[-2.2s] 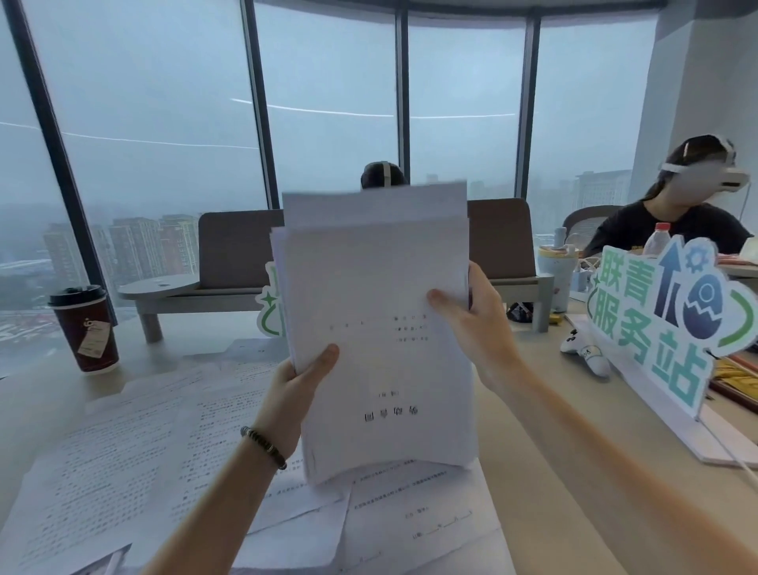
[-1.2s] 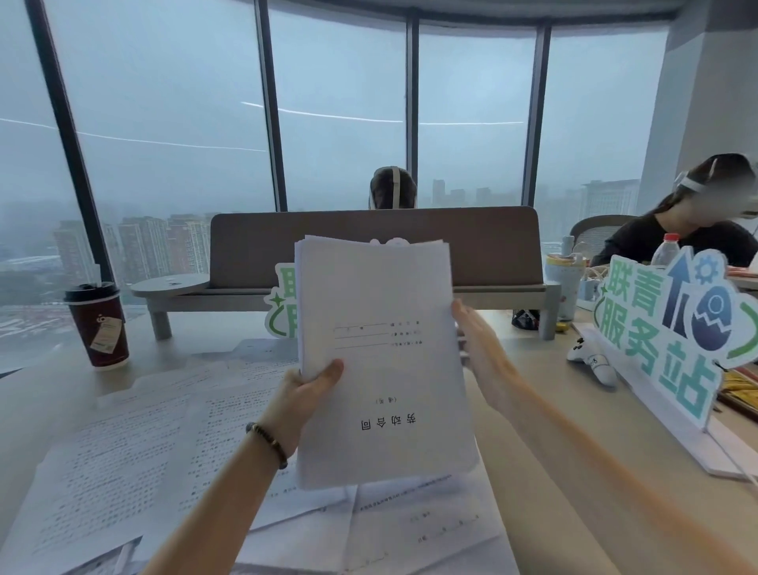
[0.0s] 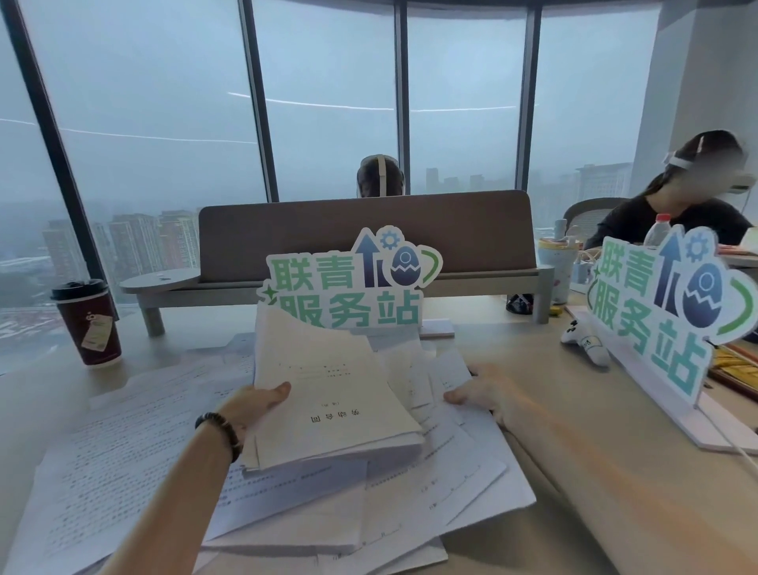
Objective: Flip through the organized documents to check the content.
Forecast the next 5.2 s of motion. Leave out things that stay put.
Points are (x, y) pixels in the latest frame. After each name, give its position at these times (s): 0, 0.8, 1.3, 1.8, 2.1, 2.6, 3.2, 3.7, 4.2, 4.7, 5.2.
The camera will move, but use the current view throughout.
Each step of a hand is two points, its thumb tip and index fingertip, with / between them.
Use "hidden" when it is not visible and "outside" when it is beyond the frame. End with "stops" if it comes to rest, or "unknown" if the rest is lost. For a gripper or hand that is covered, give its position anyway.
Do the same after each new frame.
thick stack of printed documents: (332, 391) (330, 388) (342, 392) (356, 404) (353, 413) (346, 407) (348, 413) (312, 409) (324, 402) (358, 409) (371, 406)
printed sheets with signature lines: (450, 468) (454, 460) (467, 432) (472, 427) (452, 387) (413, 310) (421, 295) (417, 388) (418, 394) (418, 374) (405, 382)
left hand: (292, 389)/(292, 394) (291, 388)/(291, 393) (302, 388)/(307, 394) (317, 397)/(318, 403) (319, 404)/(320, 407) (319, 397)/(319, 403) (316, 392)/(316, 398) (315, 360)/(319, 368) (324, 389)/(328, 389) (325, 394)/(332, 392) (329, 389)/(340, 393)
right hand: (446, 408)/(447, 390) (460, 410)/(464, 398) (466, 385)/(477, 381) (455, 395)/(456, 396) (445, 358)/(450, 355) (427, 272)/(423, 257) (454, 250)/(449, 248) (447, 361)/(445, 356) (442, 366)/(440, 361) (465, 357)/(465, 350) (437, 370)/(436, 351)

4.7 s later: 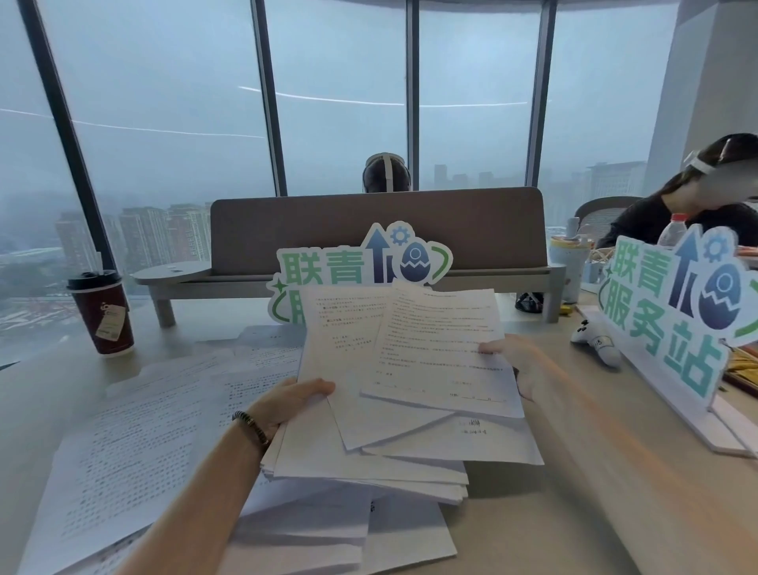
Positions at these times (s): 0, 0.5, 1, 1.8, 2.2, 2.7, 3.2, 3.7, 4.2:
thick stack of printed documents: (367, 403) (380, 400) (387, 387) (395, 397) (392, 392) (394, 361) (388, 333) stops
printed sheets with signature lines: (429, 370) (416, 377) (415, 385) hidden hidden hidden hidden hidden hidden
left hand: (335, 388)/(341, 385) (339, 383)/(350, 387) (328, 374)/(336, 381) (344, 372)/(352, 386) (315, 343)/(355, 362) (353, 365)/(360, 360) (346, 350)/(351, 346) (351, 357)/(355, 343) (285, 318)/(339, 312)
right hand: (475, 354)/(474, 347) (446, 366)/(445, 347) (442, 351)/(435, 345) (443, 337)/(446, 342) (430, 353)/(427, 353) (439, 314)/(439, 303) (440, 245)/(481, 203) (441, 250)/(453, 237) (430, 299)/(431, 293)

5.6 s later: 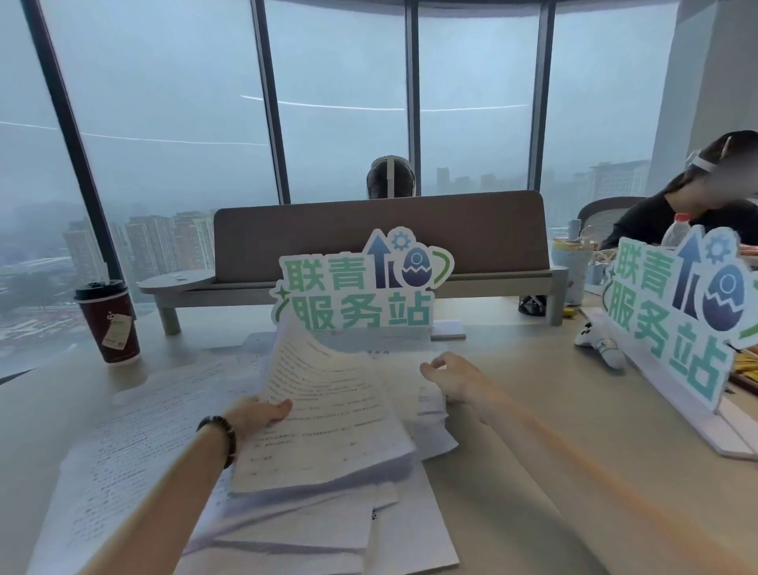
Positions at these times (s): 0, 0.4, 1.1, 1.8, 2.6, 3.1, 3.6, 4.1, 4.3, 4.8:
thick stack of printed documents: (326, 409) (353, 413) (385, 394) (383, 402) (383, 404) (381, 393) (385, 387) (397, 382) (404, 382) (401, 359)
printed sheets with contract cover: (403, 379) (432, 371) (461, 368) (455, 354) (426, 326) (412, 378) (417, 374) (418, 372) (418, 373) hidden
left hand: (296, 405)/(293, 413) (325, 410)/(318, 418) (354, 390)/(350, 396) (349, 400)/(349, 405) (345, 379)/(346, 390) (347, 381)/(351, 381) (342, 378)/(345, 377) (340, 357)/(346, 370) (348, 360)/(358, 372) (356, 365)/(360, 361)
right hand: (422, 361)/(433, 362) (434, 386)/(456, 375) (452, 383)/(479, 380) (471, 358)/(475, 366) (470, 288)/(466, 293) (464, 375)/(466, 370) (464, 369)/(470, 368) (457, 369)/(459, 364) (459, 374)/(457, 365) (444, 344)/(446, 321)

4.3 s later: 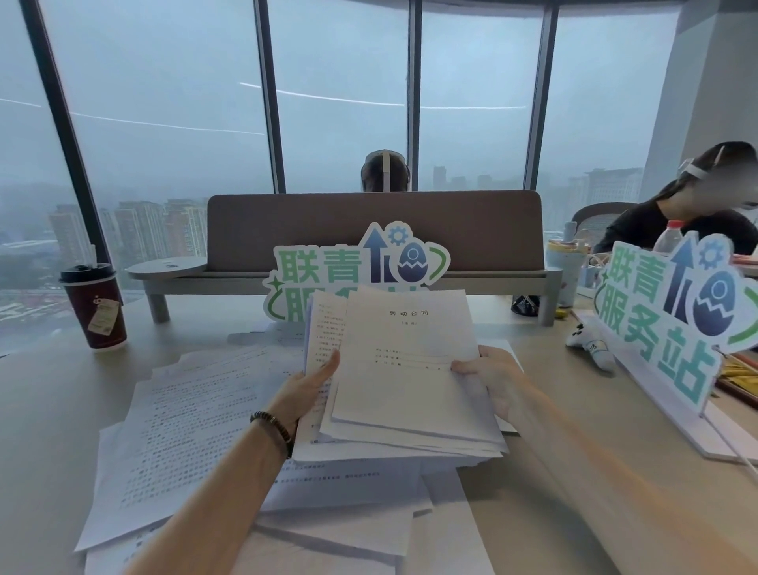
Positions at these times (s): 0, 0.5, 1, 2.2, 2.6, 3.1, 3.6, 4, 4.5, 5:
thick stack of printed documents: (397, 377) (394, 353) (378, 327) (362, 393) (360, 386) (361, 399) (362, 390) stops
small bunch of printed sheets: (507, 356) (507, 356) (507, 356) (451, 382) (449, 385) (445, 387) (453, 379) (443, 373) (446, 380) (450, 383)
left hand: (342, 353)/(351, 366) (350, 358)/(354, 354) (337, 343)/(342, 345) (324, 387)/(319, 396) (323, 377)/(323, 386) (328, 390)/(321, 401) (326, 382)/(323, 392) stops
right hand: (452, 370)/(450, 361) (438, 340)/(442, 317) (426, 317)/(441, 287) (459, 381)/(482, 384) (444, 392)/(470, 377) (449, 389)/(470, 360) (456, 391)/(464, 385) (456, 381)/(457, 375) (449, 398)/(455, 387) (449, 391)/(455, 387)

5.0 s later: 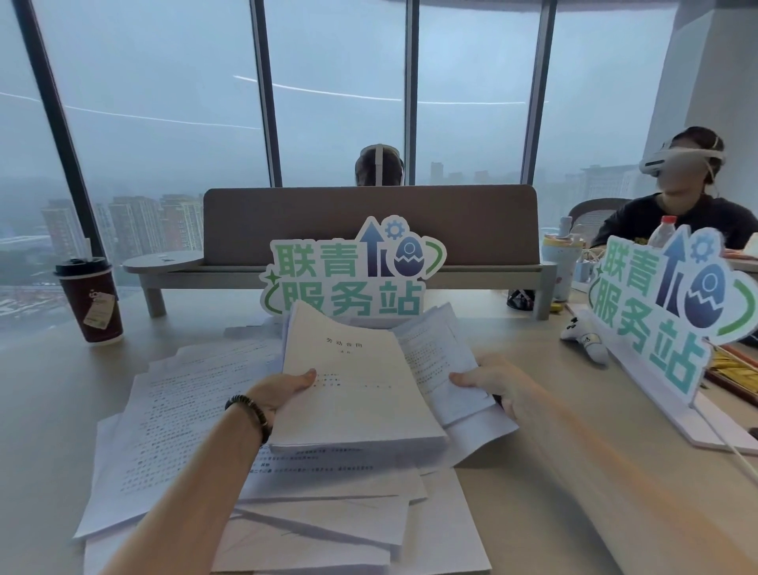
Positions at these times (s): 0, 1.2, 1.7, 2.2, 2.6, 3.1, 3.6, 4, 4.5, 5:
thick stack of printed documents: (353, 383) (362, 398) (357, 384) (366, 377) (371, 373) (372, 371) (381, 367) (385, 368) (380, 312) (373, 312)
small bunch of printed sheets: (445, 373) (416, 295) (399, 366) (402, 363) (409, 358) (413, 353) (407, 358) hidden hidden hidden
left hand: (319, 375)/(320, 383) (327, 375)/(328, 386) (328, 363)/(333, 363) (325, 369)/(326, 374) (338, 365)/(336, 369) (327, 361)/(327, 368) (333, 343)/(331, 360) (344, 359)/(348, 362) (337, 327)/(341, 321) (333, 336)/(340, 332)
right hand: (445, 383)/(451, 379) (446, 244)/(438, 260) (443, 366)/(447, 368) (452, 361)/(460, 366) (454, 360)/(464, 360) (452, 355)/(461, 357) (443, 361)/(445, 359) (429, 358)/(422, 357) (433, 323)/(433, 311) (417, 324)/(443, 285)

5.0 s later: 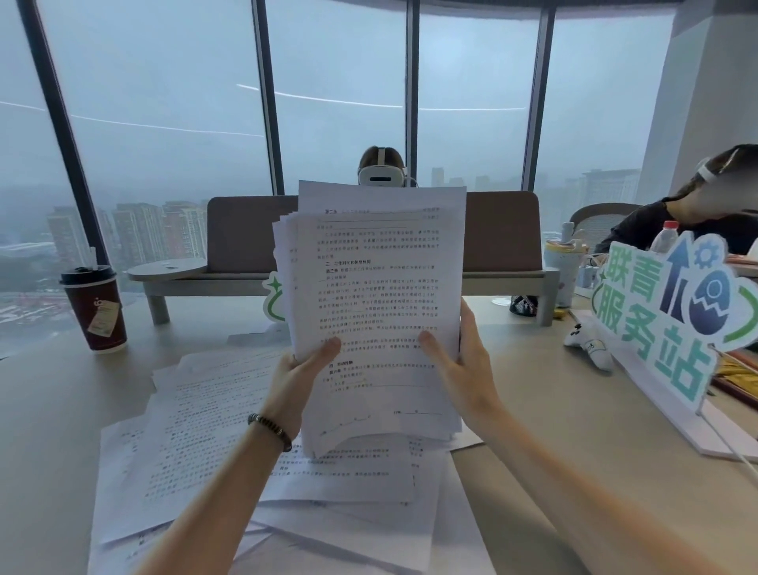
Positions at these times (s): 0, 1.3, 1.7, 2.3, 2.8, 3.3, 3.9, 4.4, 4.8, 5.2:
thick stack of printed documents: (377, 320) (374, 330) (377, 337) (367, 407) (338, 394) (355, 398) (346, 390) stops
loose printed sheets: (403, 480) (403, 480) (403, 480) (450, 410) (438, 406) (441, 409) (437, 414) (440, 417) (444, 414) (448, 414)
left hand: (337, 344)/(344, 340) (344, 354)/(342, 346) (339, 344)/(344, 352) (331, 393)/(322, 407) (301, 379)/(296, 391) (321, 388)/(316, 400) (309, 382)/(309, 390) (310, 384)/(313, 393) (309, 382)/(317, 387) (311, 381)/(319, 388)
right hand: (421, 332)/(446, 293) (420, 251)/(457, 212) (414, 307)/(427, 305) (440, 379)/(448, 366) (460, 383)/(465, 392) (431, 396)/(447, 387) (442, 373)/(455, 380) (440, 393)/(442, 386) (439, 377)/(451, 385) (439, 380)/(446, 382)

